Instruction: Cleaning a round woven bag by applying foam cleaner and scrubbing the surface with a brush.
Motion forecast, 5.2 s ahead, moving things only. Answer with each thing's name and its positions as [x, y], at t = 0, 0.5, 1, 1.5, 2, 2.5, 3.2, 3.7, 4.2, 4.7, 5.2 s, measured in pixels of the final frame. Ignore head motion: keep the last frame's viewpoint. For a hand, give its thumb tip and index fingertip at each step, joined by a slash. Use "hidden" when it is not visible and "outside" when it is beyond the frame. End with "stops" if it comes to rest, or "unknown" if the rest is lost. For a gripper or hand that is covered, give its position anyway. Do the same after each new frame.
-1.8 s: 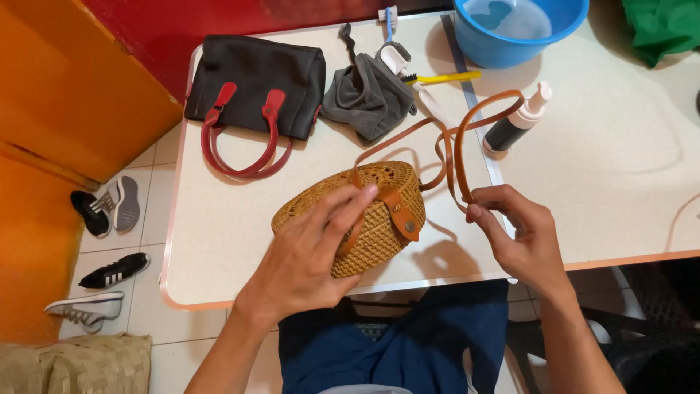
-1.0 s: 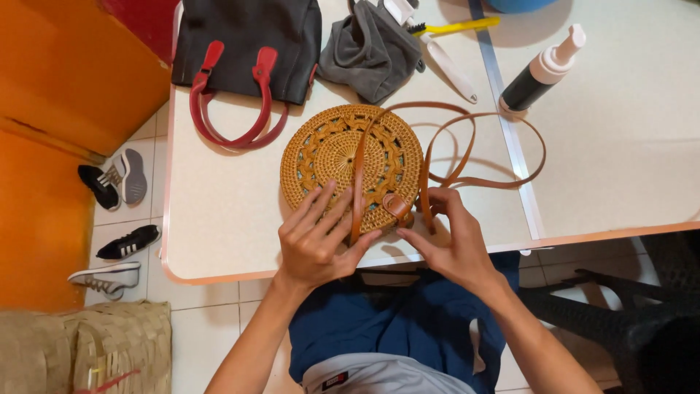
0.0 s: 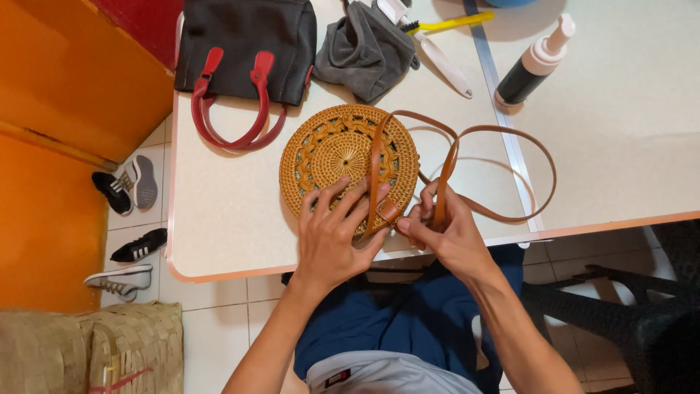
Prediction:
round woven rattan bag: [348, 171] [372, 191] [354, 216] [367, 203] [359, 208] [356, 196] [353, 186] [321, 185] [344, 192] [375, 195] [376, 202]
left hand: [387, 227]/[389, 187] [370, 190]/[365, 173] [407, 227]/[390, 147] [345, 162]/[357, 156] [348, 221]/[345, 215] [397, 270]/[398, 210] [332, 195]/[316, 178] [260, 187]/[229, 171] [295, 199]/[279, 174] [410, 254]/[418, 246] [413, 266]/[413, 223]
right hand: [397, 223]/[421, 209] [435, 178]/[436, 160] [393, 224]/[393, 182] [422, 217]/[430, 192] [427, 244]/[431, 237] [400, 239]/[407, 241] [418, 235]/[398, 224] [327, 266]/[348, 274] [363, 267]/[380, 246] [503, 210]/[453, 212] [451, 237]/[456, 237]

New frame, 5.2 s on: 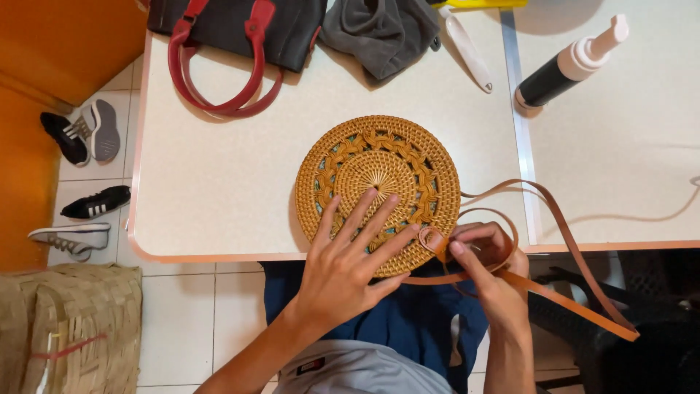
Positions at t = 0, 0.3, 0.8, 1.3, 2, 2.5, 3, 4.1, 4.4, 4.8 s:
round woven rattan bag: [377, 195] [375, 192] [372, 190] [369, 188] [369, 190] [374, 214] [369, 222] [212, 170] [113, 163] [290, 210]
left hand: [409, 269]/[419, 226] [406, 281]/[420, 204] [411, 267]/[417, 206] [416, 267]/[415, 207] [346, 226]/[303, 185] [308, 251]/[314, 220] [307, 259]/[313, 220] [177, 227]/[131, 205] [58, 242]/[44, 179] [192, 189]/[218, 134]
right hand: [453, 243]/[457, 242] [441, 254]/[442, 247] [437, 243]/[436, 253] [432, 243]/[429, 249] [434, 247]/[429, 233] [438, 291]/[464, 256] [424, 302]/[437, 227] [569, 249]/[542, 253] [526, 358]/[509, 326] [504, 247]/[504, 212]

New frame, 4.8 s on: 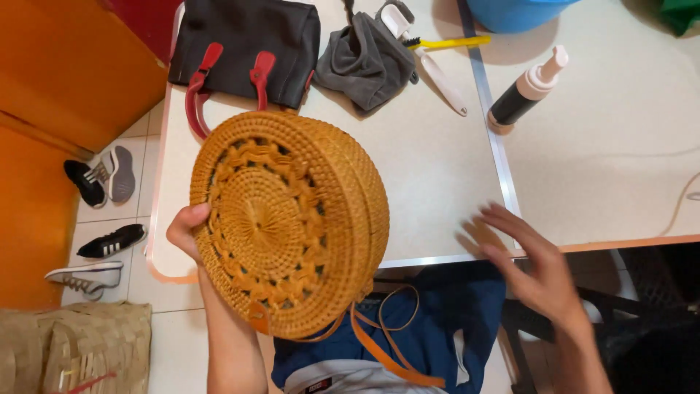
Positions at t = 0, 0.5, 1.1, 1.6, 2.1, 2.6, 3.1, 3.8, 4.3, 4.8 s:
round woven rattan bag: [289, 224] [162, 252] [341, 210] [378, 203] [383, 213] [384, 216] [384, 221] [387, 222] [391, 203] [392, 200]
black and white foam pump bottle: [525, 92] [525, 92] [525, 92] [546, 109] [387, 176] [371, 175] [373, 173] [478, 136] [570, 121] [570, 121]
left hand: [204, 207]/[225, 162] [215, 203]/[231, 173] [282, 210]/[286, 180] [312, 195]/[315, 165] [309, 194]/[321, 163] [324, 206]/[323, 165] [328, 208]/[328, 167] [323, 210]/[326, 171] [345, 170]/[363, 159] [337, 171]/[359, 143]
right hand: [484, 249]/[482, 217] [308, 252]/[296, 252] [502, 92]/[595, 53] [528, 119]/[589, 61] [364, 190]/[339, 150] [353, 188]/[332, 155] [360, 185]/[347, 149] [443, 144]/[466, 69] [574, 105]/[674, 94] [429, 78]/[445, 59]

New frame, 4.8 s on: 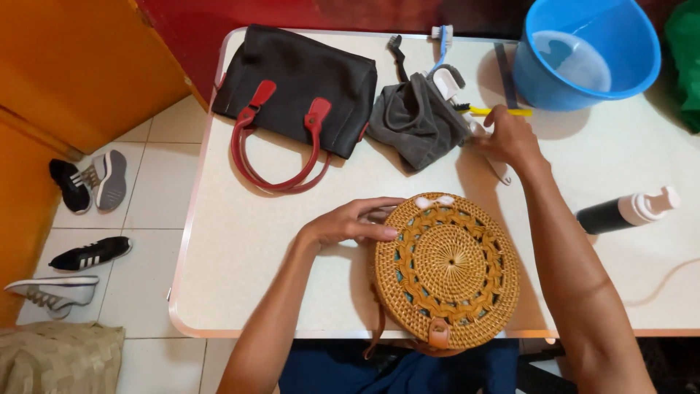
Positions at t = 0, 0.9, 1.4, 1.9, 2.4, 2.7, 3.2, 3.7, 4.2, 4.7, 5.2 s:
round woven rattan bag: [446, 270] [446, 271] [457, 263] [456, 264] [455, 266] [454, 261] [453, 259] [452, 263] [449, 258] [452, 256] [441, 250]
white-handled brush with grey bristles: [472, 125] [511, 121] [520, 206] [512, 205] [503, 201] [494, 206] [500, 210] [484, 201] [482, 199] [506, 189] [499, 190]
left hand: [397, 237]/[408, 202] [398, 238]/[416, 207] [411, 229]/[418, 192] [416, 236]/[418, 187] [414, 238]/[418, 187] [411, 238]/[416, 187] [409, 234]/[414, 185] [418, 234]/[419, 186] [420, 231]/[414, 184] [413, 228]/[416, 177] [360, 175]/[400, 180]
right hand: [470, 142]/[487, 126] [524, 123]/[500, 138] [522, 224]/[523, 202] [518, 213]/[503, 195] [509, 209]/[491, 192] [498, 216]/[474, 201] [506, 221]/[487, 200] [487, 208]/[467, 193] [488, 207]/[465, 192] [510, 196]/[495, 175] [496, 192]/[484, 175]

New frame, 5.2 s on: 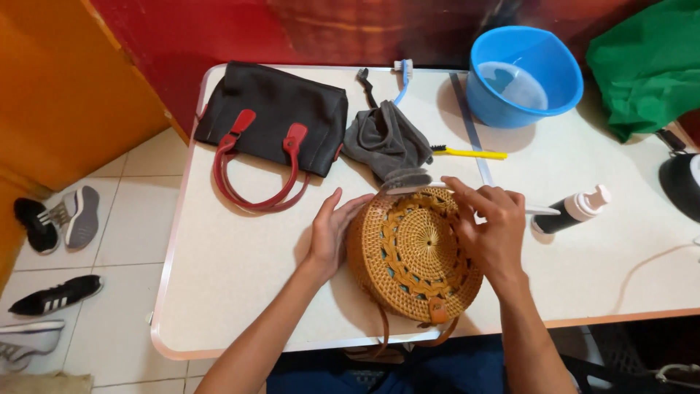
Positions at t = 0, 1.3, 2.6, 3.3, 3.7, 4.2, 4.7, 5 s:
round woven rattan bag: [417, 254] [383, 260] [383, 259] [391, 257] [394, 255] [396, 262] [391, 273] [389, 278]
white-handled brush with grey bristles: [462, 195] [424, 219] [425, 211] [436, 195] [425, 200] [421, 222] [409, 246] [399, 249]
left hand: [338, 189]/[375, 193] [349, 192]/[372, 196] [354, 200]/[382, 199] [331, 212]/[343, 199] [333, 216]/[346, 199] [354, 218]/[355, 201] [341, 205]/[354, 212] [359, 200]/[366, 202]
right hand: [459, 197]/[448, 182] [413, 212]/[403, 202] [426, 185]/[420, 223] [426, 159]/[437, 208] [415, 171]/[428, 217] [409, 198]/[419, 239] [373, 230]/[401, 256] [366, 231]/[390, 258]

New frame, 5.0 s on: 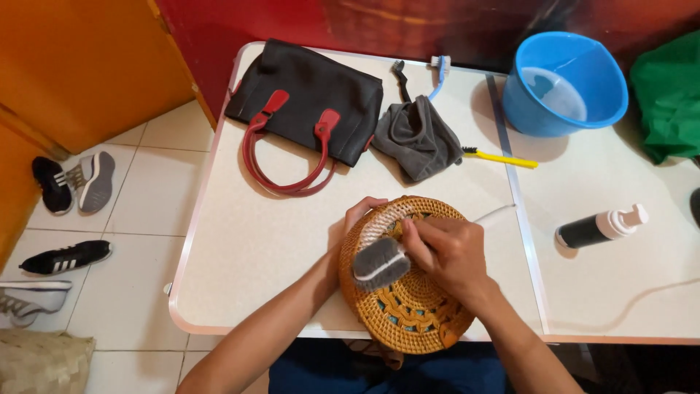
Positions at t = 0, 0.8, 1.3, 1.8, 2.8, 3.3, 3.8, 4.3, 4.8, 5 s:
round woven rattan bag: [408, 274] [393, 279] [396, 280] [394, 273] [401, 278] [440, 261] [451, 258] [466, 258] [456, 247] [449, 245]
white-handled brush with grey bristles: [429, 244] [414, 247] [461, 233] [439, 247] [455, 232] [496, 214] [504, 215] [495, 210] [493, 217] [497, 211]
left hand: [384, 192]/[390, 195] [380, 188]/[391, 203] [369, 203]/[379, 205] [393, 204]/[412, 207] [377, 196]/[398, 198] [356, 171]/[396, 187] [401, 292]/[408, 178] [428, 278]/[418, 211] [438, 255]/[422, 192] [434, 252]/[417, 193]
right hand: [398, 223]/[417, 253] [394, 240]/[385, 243] [458, 224]/[436, 204] [440, 243]/[413, 227] [456, 230]/[443, 208] [493, 208]/[483, 188] [480, 203]/[475, 172] [473, 197]/[471, 170] [457, 205]/[465, 180] [462, 187]/[479, 170]

